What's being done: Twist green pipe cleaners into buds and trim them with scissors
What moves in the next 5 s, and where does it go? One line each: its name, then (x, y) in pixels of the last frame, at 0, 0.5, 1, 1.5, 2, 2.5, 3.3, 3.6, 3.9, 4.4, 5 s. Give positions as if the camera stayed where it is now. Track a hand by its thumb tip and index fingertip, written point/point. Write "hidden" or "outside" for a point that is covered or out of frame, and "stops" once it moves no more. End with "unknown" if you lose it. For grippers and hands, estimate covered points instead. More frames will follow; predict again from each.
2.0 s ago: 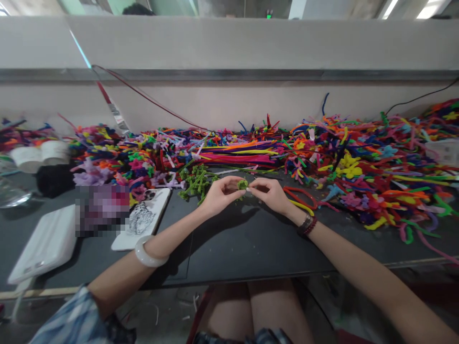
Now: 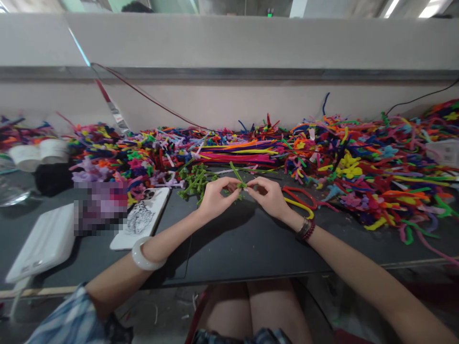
left hand: (239, 189)/(242, 185) (240, 189)/(243, 187) (240, 194)/(239, 193) (239, 190)/(240, 184) (240, 190)/(244, 188) (241, 193)/(240, 198) (243, 187)/(240, 186) (243, 188)/(242, 191) (245, 194)/(242, 199) (243, 188)/(242, 186) (243, 189)/(243, 189)
right hand: (247, 189)/(246, 187) (245, 191)/(244, 192) (244, 197)/(243, 199) (246, 189)/(246, 188) (246, 191)/(244, 191) (244, 196)/(244, 198) (244, 188)/(245, 189) (244, 192)/(247, 194) (244, 198)/(246, 201) (247, 189)/(247, 192) (247, 191)/(247, 195)

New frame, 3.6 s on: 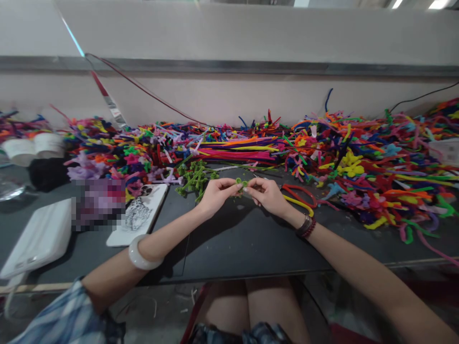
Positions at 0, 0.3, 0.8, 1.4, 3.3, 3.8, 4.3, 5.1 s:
smartphone with lit screen: (98, 204) (98, 204) (98, 204) (98, 204) (94, 198) (84, 190) (94, 199) (150, 208)
left hand: (243, 186)/(241, 188) (244, 191)/(242, 197) (243, 186)/(241, 183) (243, 187)/(243, 186) (127, 199)/(87, 196) (106, 197)/(52, 188) (108, 216)/(45, 189) (155, 226)/(131, 199)
right hand: (244, 189)/(246, 192) (244, 195)/(246, 198) (247, 187)/(246, 189) (246, 189)/(247, 192) (251, 182)/(254, 187) stops

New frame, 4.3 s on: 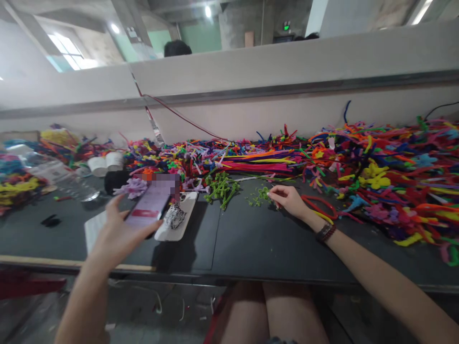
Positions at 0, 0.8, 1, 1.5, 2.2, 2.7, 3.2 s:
smartphone with lit screen: (151, 203) (186, 212) (179, 210) (181, 211) (179, 215) stops
left hand: (159, 216)/(123, 194) (189, 227)/(171, 204) (187, 221)/(162, 207) (192, 218)/(165, 200) (268, 187)/(267, 189) (266, 195)/(266, 201) (265, 194)/(263, 193)

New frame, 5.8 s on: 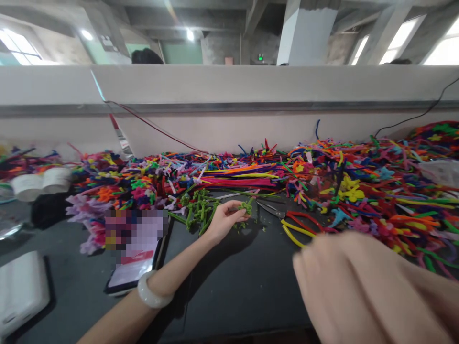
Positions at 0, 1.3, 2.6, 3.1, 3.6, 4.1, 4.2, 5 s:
left hand: (248, 210)/(245, 207) (247, 211)/(244, 206) (247, 210)/(245, 208) (247, 210)/(246, 211) (248, 213)/(246, 219) (246, 210)/(244, 206) (246, 209)/(244, 206) (247, 213)/(245, 213)
right hand: (304, 225)/(289, 227) (249, 212)/(249, 212) (250, 211)/(251, 212) (250, 212)/(251, 215) (249, 216)/(251, 218) (250, 210)/(251, 211) (250, 210)/(251, 212) (249, 215)/(251, 217)

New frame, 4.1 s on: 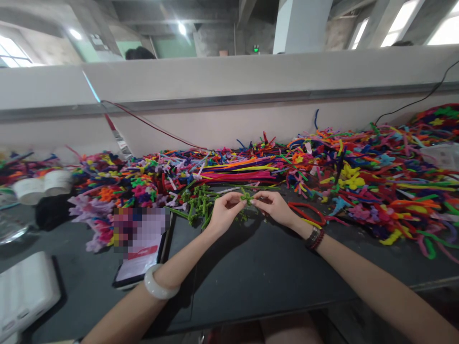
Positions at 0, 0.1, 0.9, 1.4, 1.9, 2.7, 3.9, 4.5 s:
green pipe cleaner bud: (247, 197) (247, 197) (247, 202) (248, 197) (248, 200) (246, 205) (253, 209) (254, 208)
left hand: (247, 202)/(245, 198) (247, 202)/(245, 198) (248, 205)/(246, 205) (247, 202)/(244, 199) (247, 201)/(245, 200) (246, 199)/(247, 204) (252, 205)/(251, 210) (253, 208)/(252, 214)

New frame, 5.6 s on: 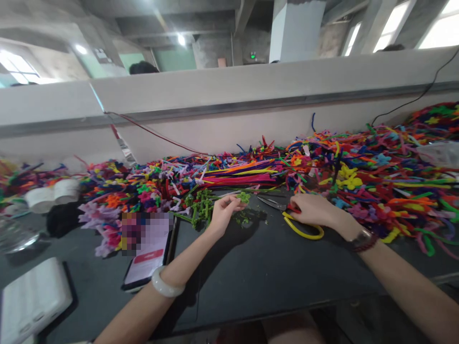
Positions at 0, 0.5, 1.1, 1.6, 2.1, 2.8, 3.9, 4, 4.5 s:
green pipe cleaner bud: (243, 199) (242, 200) (240, 195) (235, 194) (235, 195) (236, 197) stops
scissors with red and yellow handles: (288, 211) (292, 210) (287, 194) (281, 208) (279, 208) (279, 210) stops
left hand: (242, 199)/(239, 206) (240, 204)/(238, 196) (240, 199)/(238, 195) (238, 194)/(237, 193) (237, 198)/(239, 195) (237, 200)/(240, 203) stops
right hand: (291, 212)/(295, 211) (297, 217)/(298, 209) (301, 196)/(290, 203) (288, 216)/(285, 218) (286, 218)/(286, 218) (288, 222)/(289, 219) (284, 225)/(291, 219) stops

